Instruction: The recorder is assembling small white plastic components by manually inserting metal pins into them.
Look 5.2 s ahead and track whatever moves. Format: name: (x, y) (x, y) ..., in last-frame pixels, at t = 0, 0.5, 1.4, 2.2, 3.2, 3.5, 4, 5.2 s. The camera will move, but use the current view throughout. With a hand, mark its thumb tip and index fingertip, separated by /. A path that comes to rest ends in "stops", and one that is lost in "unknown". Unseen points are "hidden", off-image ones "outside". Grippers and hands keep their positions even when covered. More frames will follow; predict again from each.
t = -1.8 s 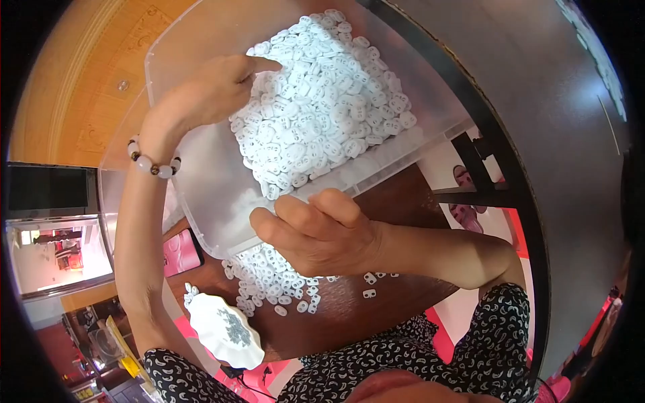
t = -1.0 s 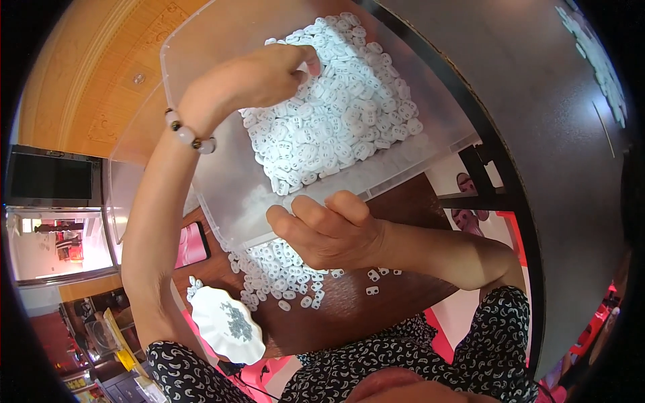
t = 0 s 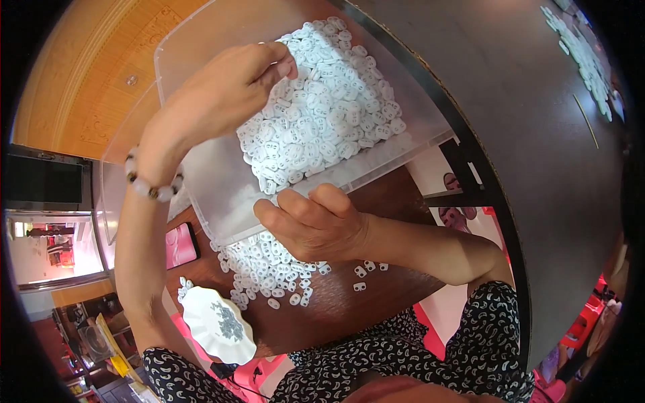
clear plastic bin of white parts: (302, 105) (301, 97) (299, 100) (294, 94) (306, 85) stops
left hand: (278, 68)/(283, 70) (223, 110)/(233, 126) (219, 81)/(234, 76) (161, 257)/(182, 245) (275, 352)/(292, 332) (285, 354)/(300, 327) (300, 368)/(308, 338) (312, 390)/(321, 381)
right hand: (282, 220)/(278, 213) (281, 214)/(281, 208) (279, 207)/(281, 207) (273, 197)/(273, 194) (277, 302)/(274, 304) (308, 369)/(304, 369) (322, 377)/(318, 375) (328, 394)/(326, 397)

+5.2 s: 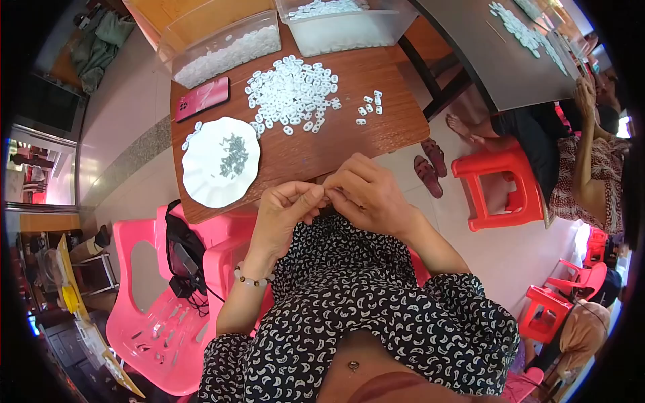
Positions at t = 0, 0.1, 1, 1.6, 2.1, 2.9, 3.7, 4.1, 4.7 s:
small white two-hole plastic insert: hidden hidden (353, 178) (350, 180) (354, 185) (352, 189) (354, 185) (352, 187) (366, 179)
left hand: (316, 189)/(323, 193) (315, 188)/(323, 191) (340, 181)/(348, 181) (338, 182)/(349, 186) (341, 186)/(346, 189) (345, 190)/(346, 192) (336, 178)/(350, 190) (341, 184)/(347, 189) (350, 178)/(356, 178)
right hand: (333, 192)/(334, 187) (335, 191)/(334, 182) (357, 179)/(354, 174) (357, 182)/(353, 183) (357, 186)/(357, 187) (355, 192)/(358, 192) (358, 184)/(357, 189) (356, 186)/(355, 190) (370, 179)/(367, 183)

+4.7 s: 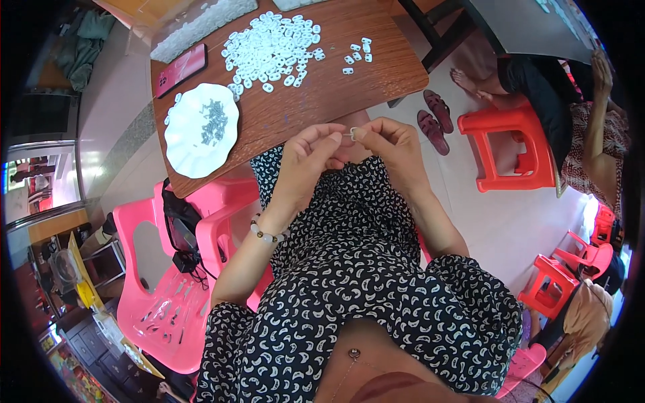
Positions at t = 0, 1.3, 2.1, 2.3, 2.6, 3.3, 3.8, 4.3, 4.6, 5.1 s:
small white two-hole plastic insert: (355, 134) (407, 118) (367, 153) (371, 145) (364, 133) (357, 141) stops
white oval plastic shell: (268, 88) (270, 86) (289, 83) (298, 93) (320, 123) (336, 140) (339, 142) (341, 143) stops
left hand: (336, 134)/(344, 133) (277, 88)/(272, 81) (290, 87)/(285, 82) (294, 94)/(297, 92) (311, 122)/(323, 122) (322, 138)/(334, 141) (326, 139)/(337, 143) (328, 140)/(339, 144) stops
right hand: (359, 135)/(357, 139) (413, 120)/(408, 122) (372, 154)/(369, 156) (374, 146)/(371, 150) (371, 134)/(367, 137) (360, 141)/(361, 145) unknown

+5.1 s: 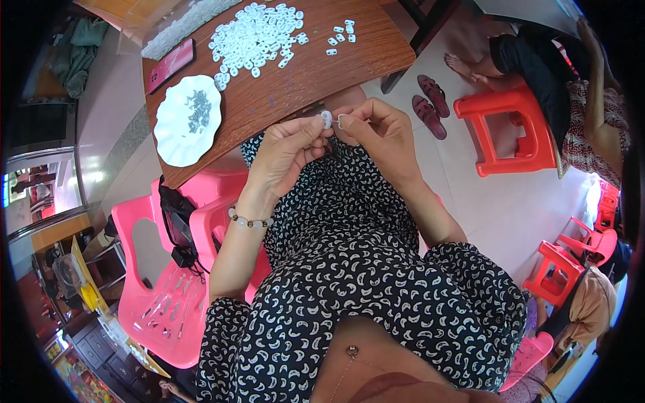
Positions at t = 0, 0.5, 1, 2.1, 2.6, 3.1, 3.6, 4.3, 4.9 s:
small white two-hole plastic insert: (342, 121) (338, 124) (351, 140) (356, 144) (354, 140) (335, 114) (328, 115) outside hidden
white oval plastic shell: (326, 119) (332, 123) (345, 135) (352, 141) (351, 139) (333, 113) (325, 115) outside hidden
left hand: (315, 120)/(327, 122) (326, 123)/(333, 124) (333, 135)/(343, 140) (341, 138)/(352, 143) (343, 139)/(350, 149) (324, 112)/(338, 118) (316, 114)/(328, 120) (283, 87)/(280, 102) (285, 91)/(277, 108)
right hand: (344, 122)/(346, 125) (343, 125)/(345, 127) (350, 143)/(326, 123) (354, 147)/(331, 128) (349, 144)/(332, 132) (356, 105)/(326, 97) (328, 116)/(315, 105) outside outside

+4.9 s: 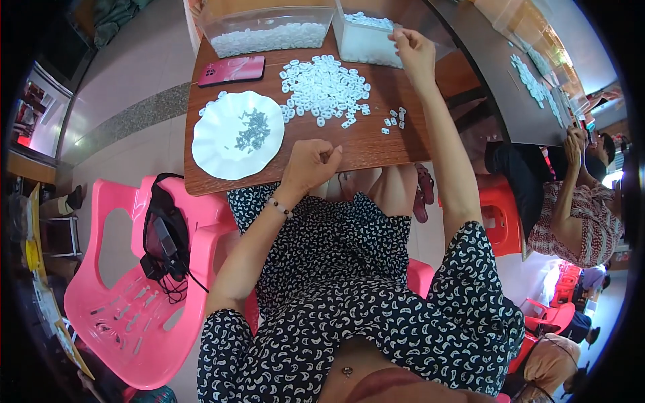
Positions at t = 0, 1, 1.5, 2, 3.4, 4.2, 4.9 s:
small white two-hole plastic insert: (347, 124) (349, 124) (361, 121) (363, 149) hidden (337, 181) (336, 187)
left hand: (342, 149)/(327, 160) (341, 148)/(328, 159) (292, 131)/(290, 131) (222, 145)/(221, 140) (315, 174)/(310, 188) (318, 180)/(321, 184) (324, 185)/(325, 190)
right hand: (399, 33)/(397, 33) (353, 124)/(355, 119) (363, 125)/(362, 118) (366, 154)/(367, 144) (327, 190)/(331, 186) (340, 183)/(335, 177) (339, 188)/(337, 191)

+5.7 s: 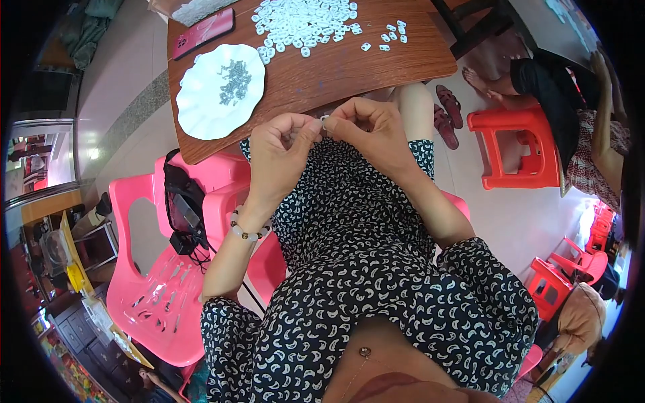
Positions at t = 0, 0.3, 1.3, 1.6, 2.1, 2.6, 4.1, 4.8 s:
small white two-hole plastic insert: (324, 121) (327, 121) (328, 121) (333, 118) (360, 115) (365, 119) hidden (353, 109)
white oval plastic shell: hidden hidden hidden hidden hidden (301, 49) (332, 104) (338, 109)
tiny metal spring pin: hidden hidden hidden (324, 119) (351, 116) (357, 119) hidden (345, 109)
left hand: (317, 123)/(320, 127) (318, 123)/(320, 128) (317, 123)/(321, 127) (311, 124)/(316, 120) (299, 60)/(292, 51) (305, 53)/(296, 51) (321, 103)/(331, 107) (328, 110)/(335, 112)
right hand: (330, 123)/(331, 125) (331, 125)/(332, 128) (333, 123)/(333, 126) (338, 117)/(337, 121) (365, 115)/(364, 120) (370, 119)/(367, 122) unknown

